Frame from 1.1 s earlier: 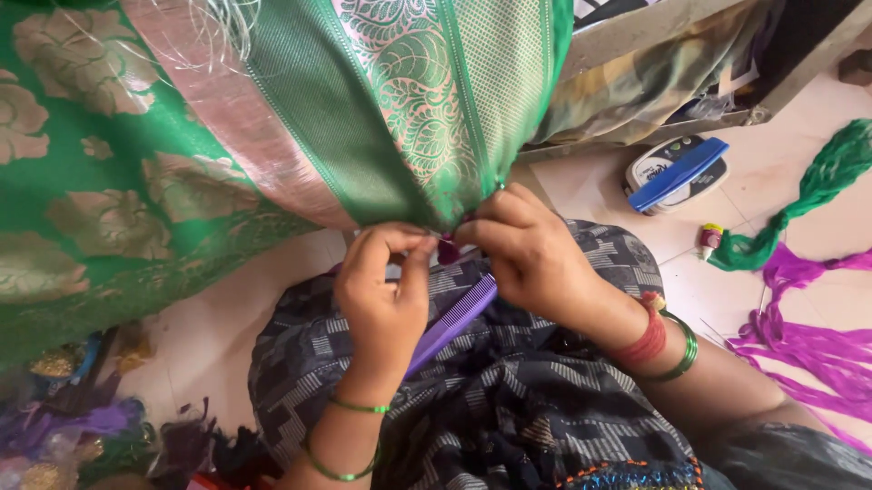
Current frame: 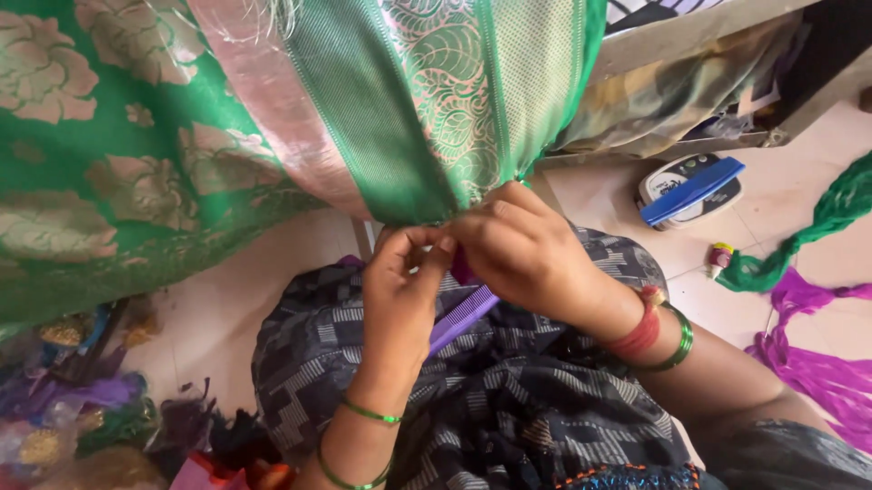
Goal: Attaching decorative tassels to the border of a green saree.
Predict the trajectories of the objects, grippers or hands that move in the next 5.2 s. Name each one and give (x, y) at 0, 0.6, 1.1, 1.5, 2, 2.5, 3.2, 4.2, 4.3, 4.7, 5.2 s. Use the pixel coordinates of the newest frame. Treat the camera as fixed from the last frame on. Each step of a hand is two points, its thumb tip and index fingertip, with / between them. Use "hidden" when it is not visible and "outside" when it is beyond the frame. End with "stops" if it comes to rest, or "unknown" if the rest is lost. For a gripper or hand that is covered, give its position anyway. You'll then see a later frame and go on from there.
large metal scissors with black handles: hidden hidden (594, 351) (581, 354) (571, 356) (565, 357) (609, 340) (562, 233) (568, 252) (540, 264) (538, 259)
magenta tassel with silver tie thread: (461, 263) (472, 259) (474, 239) (473, 264) (459, 245) (446, 199) (435, 178) (427, 195) (427, 193) (434, 192) (435, 186)
green patterned saree: (334, 109) (337, 101) (338, 98) (342, 102) (330, 86) (301, 94) stops
left hand: (451, 241)/(450, 240) (460, 245)/(454, 240) (474, 250)/(466, 245) (469, 247)/(455, 246) (439, 232)/(432, 239) (433, 203)/(437, 204) (425, 184)/(423, 184) (421, 213)/(416, 215) (419, 213)/(414, 217) stops
right hand: (466, 236)/(457, 221) (494, 233)/(493, 220) (546, 210)/(549, 184) (506, 248)/(505, 243) (508, 238)/(507, 238) (580, 377)/(572, 357) (669, 361)/(649, 343) (584, 297)/(604, 281) (584, 324)/(595, 303) (574, 343)/(581, 328) (585, 330)/(588, 318)

